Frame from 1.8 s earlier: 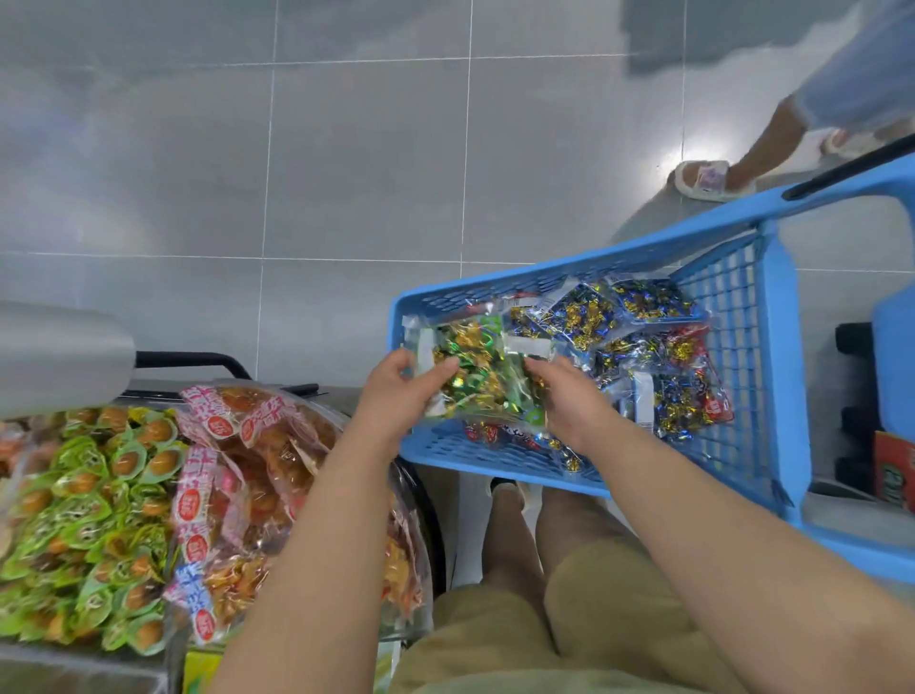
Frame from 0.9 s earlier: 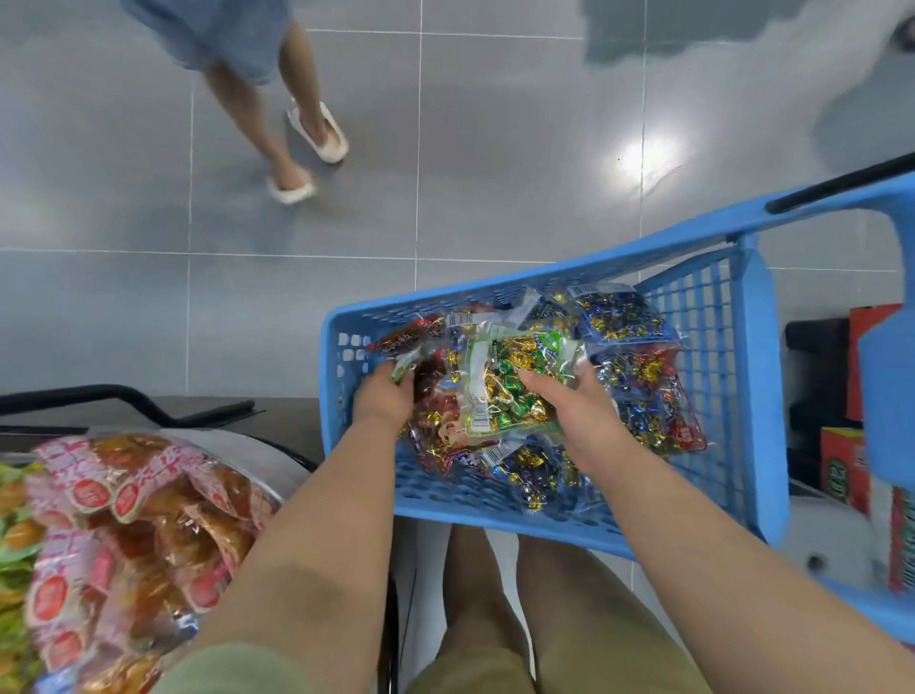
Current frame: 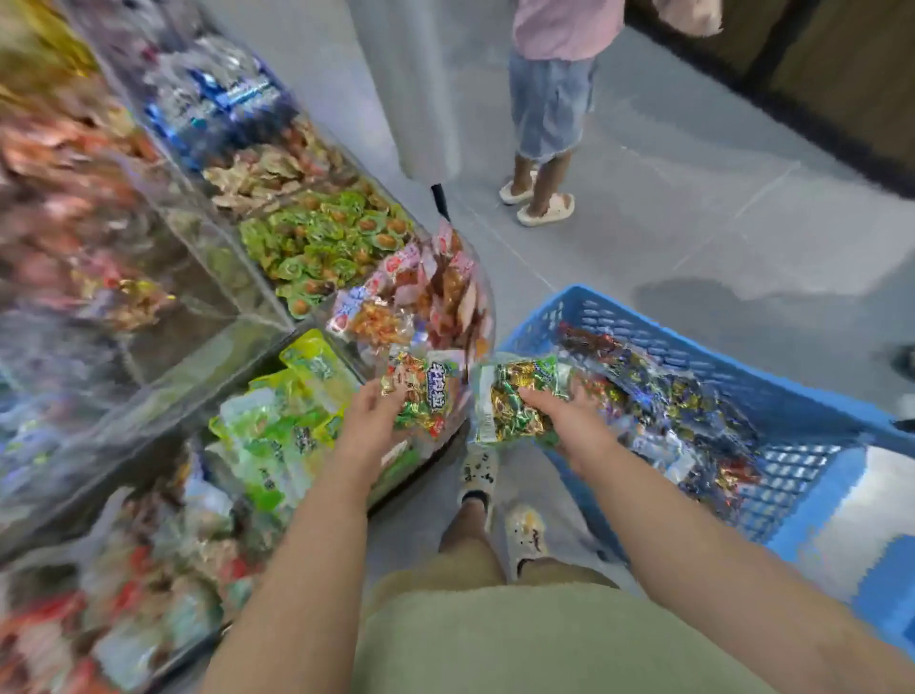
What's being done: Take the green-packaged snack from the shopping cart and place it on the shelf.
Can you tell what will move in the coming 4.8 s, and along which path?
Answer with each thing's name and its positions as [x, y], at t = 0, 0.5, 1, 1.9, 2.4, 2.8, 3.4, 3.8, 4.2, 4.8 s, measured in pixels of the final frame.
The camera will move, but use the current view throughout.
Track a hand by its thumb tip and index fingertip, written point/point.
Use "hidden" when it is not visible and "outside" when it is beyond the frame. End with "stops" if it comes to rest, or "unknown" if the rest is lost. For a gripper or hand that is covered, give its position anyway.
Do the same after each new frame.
green snack pack: [520, 399] [272, 477] [0, 531] [17, 415] outside outside outside outside outside outside
green snack pack: [422, 389] [86, 648] outside outside outside outside stops
left hand: [402, 386]/[387, 377] [85, 631]/[105, 613] outside outside outside outside outside outside outside outside
right hand: [518, 383]/[567, 372] [238, 489]/[301, 418] outside/[75, 452] outside/[72, 360] outside/[35, 352] outside/[37, 355] outside/[32, 361] outside/[36, 359] outside outside

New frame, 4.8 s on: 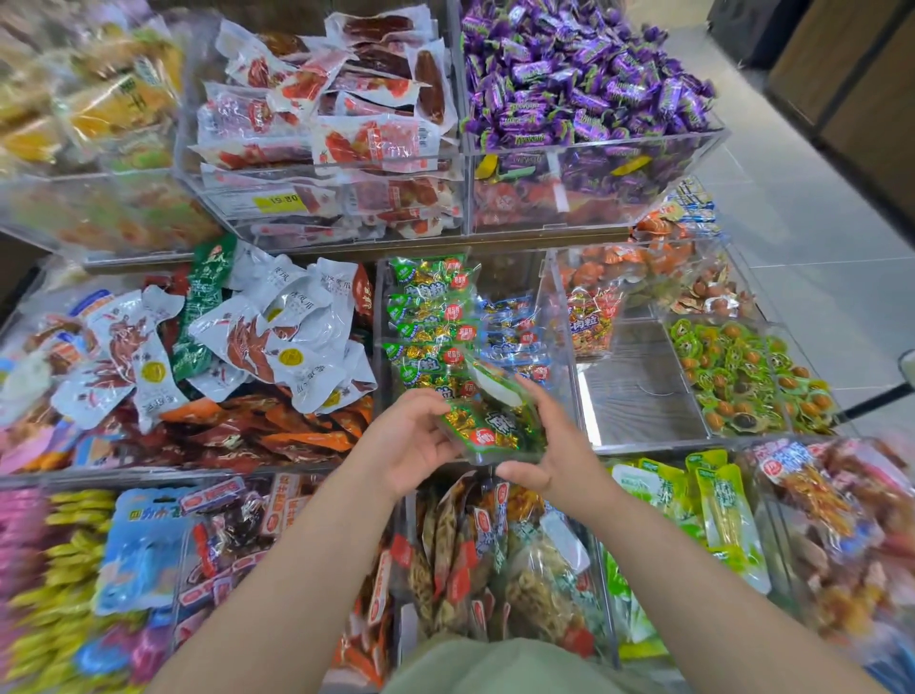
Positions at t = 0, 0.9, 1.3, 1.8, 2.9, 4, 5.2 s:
green snack pack: [503, 405] [536, 374] [531, 358] [497, 361] [560, 369] [534, 384] [457, 406]
green snack pack: [475, 429] [411, 361] [456, 371] [459, 414] [449, 390] [451, 380] [451, 380]
left hand: [454, 411]/[446, 403] [365, 340]/[401, 333] [455, 394]/[445, 353] [473, 413]/[464, 340] [442, 414]/[468, 381] [455, 424]/[427, 343] [447, 435]/[444, 326]
right hand: [488, 459]/[502, 376] [530, 386]/[557, 345] [496, 385]/[524, 356] [483, 406]/[496, 343] [548, 382]/[569, 362] [542, 415]/[539, 376] [448, 421]/[491, 375]

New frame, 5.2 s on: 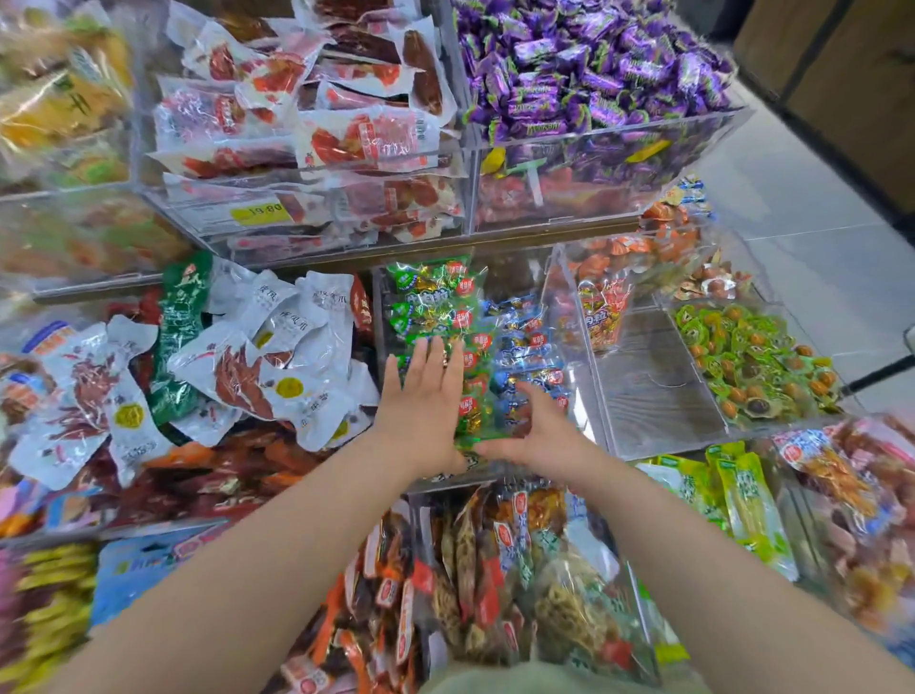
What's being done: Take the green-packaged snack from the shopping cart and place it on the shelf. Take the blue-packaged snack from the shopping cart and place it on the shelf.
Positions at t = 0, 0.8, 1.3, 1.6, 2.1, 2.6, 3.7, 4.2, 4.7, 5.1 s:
green snack pack: [479, 426] [461, 413] [461, 413] [461, 413] hidden hidden hidden hidden hidden hidden
left hand: [468, 456]/[455, 338] [475, 446]/[451, 327] [478, 459]/[452, 327] [488, 342]/[470, 315] [772, 590]/[760, 587] outside outside outside outside outside
right hand: [470, 443]/[507, 386] [468, 298]/[469, 322] [474, 270]/[476, 283] [567, 360]/[561, 365] [857, 656]/[856, 664] outside outside outside outside outside

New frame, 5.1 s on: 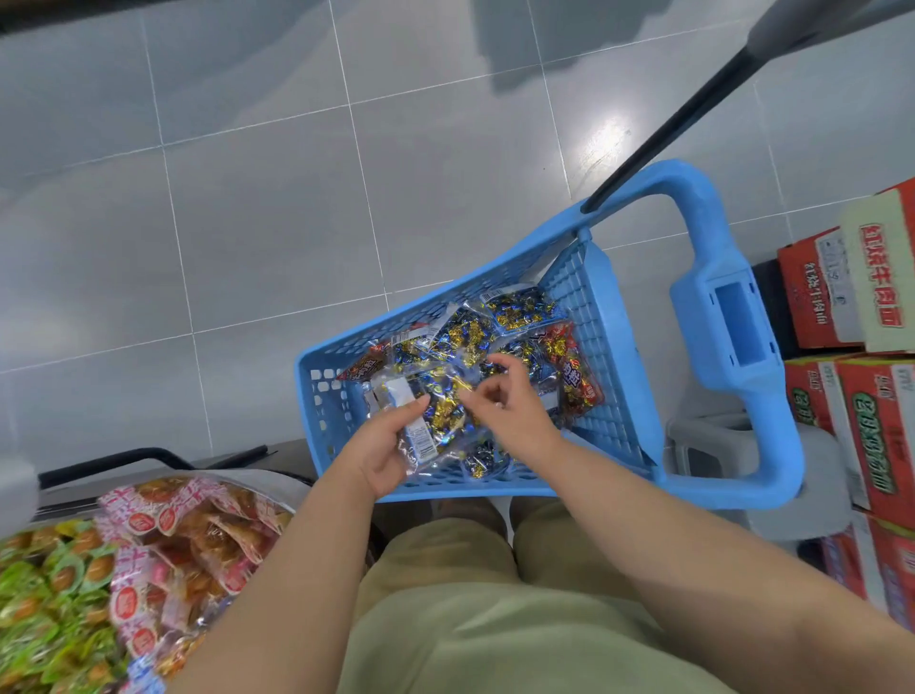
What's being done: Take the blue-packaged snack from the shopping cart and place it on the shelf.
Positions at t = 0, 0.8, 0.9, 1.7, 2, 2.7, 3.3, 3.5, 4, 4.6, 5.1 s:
blue snack pack: [433, 412] [405, 434] [406, 433] hidden hidden hidden hidden hidden hidden hidden hidden
blue snack pack: hidden [519, 425] [526, 420] [398, 457] [390, 463] [368, 667] outside outside outside outside outside
blue snack pack: hidden hidden hidden [517, 424] [500, 428] [400, 636] outside outside outside outside outside
left hand: [433, 404]/[444, 403] [384, 412]/[398, 415] [383, 408]/[386, 410] [397, 439]/[396, 438] [389, 448]/[386, 444] [338, 667]/[328, 643] outside outside outside outside outside
right hand: [458, 393]/[483, 360] [515, 404]/[550, 394] [520, 388]/[547, 385] [511, 435]/[543, 403] [496, 424]/[526, 399] [371, 576]/[355, 598] outside outside outside outside outside

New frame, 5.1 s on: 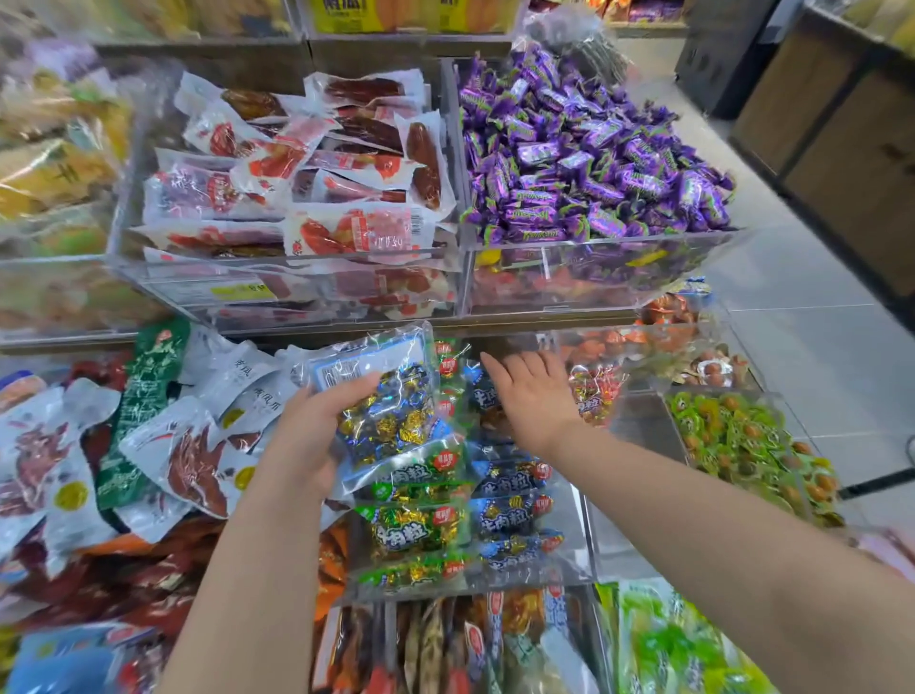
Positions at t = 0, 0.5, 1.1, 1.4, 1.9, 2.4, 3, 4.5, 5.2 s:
blue snack pack: hidden hidden hidden hidden hidden [428, 431] [407, 436] [363, 445] [447, 454]
blue snack pack: [382, 405] [385, 401] [385, 403] [411, 404] [440, 415] [534, 402] [492, 441] [490, 372] [532, 405]
blue snack pack: [495, 392] [496, 369] [495, 357] [483, 376] [522, 370] hidden hidden hidden hidden
left hand: [385, 376]/[348, 371] [386, 373]/[335, 367] [387, 379]/[367, 375] [406, 380]/[371, 381] [450, 386]/[416, 385] [391, 372]/[403, 389] [433, 408]/[421, 398] [355, 412]/[341, 411] [406, 414]/[421, 418]
right hand: [512, 417]/[488, 348] [523, 361]/[481, 307] [502, 383]/[489, 358] [493, 375]/[486, 354] [467, 426]/[484, 399] [541, 404]/[540, 378] [488, 441]/[500, 363] [473, 379]/[479, 348] [469, 473]/[454, 435]

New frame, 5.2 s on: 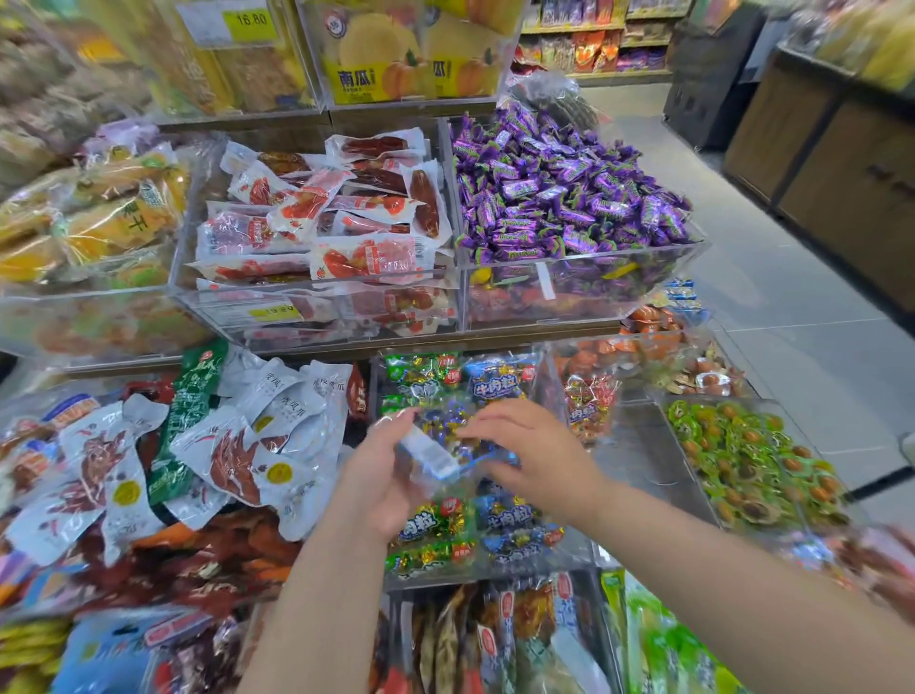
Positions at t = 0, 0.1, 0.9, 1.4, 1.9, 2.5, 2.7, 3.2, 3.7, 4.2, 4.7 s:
blue snack pack: [450, 444] [472, 420] [522, 394] [501, 394] [500, 392] [502, 400] [502, 400] [502, 400] hidden hidden hidden
left hand: [414, 411]/[427, 415] [411, 394]/[422, 406] [487, 447]/[478, 457] [467, 494]/[433, 425] [464, 493]/[435, 424] [457, 482]/[435, 449] [502, 533]/[499, 520] outside outside outside outside
right hand: [469, 457]/[456, 425] [487, 418]/[491, 421] [539, 409]/[546, 380] [521, 385]/[483, 368] [494, 417]/[498, 356] [526, 434]/[525, 386] [608, 542]/[601, 506] outside outside outside outside

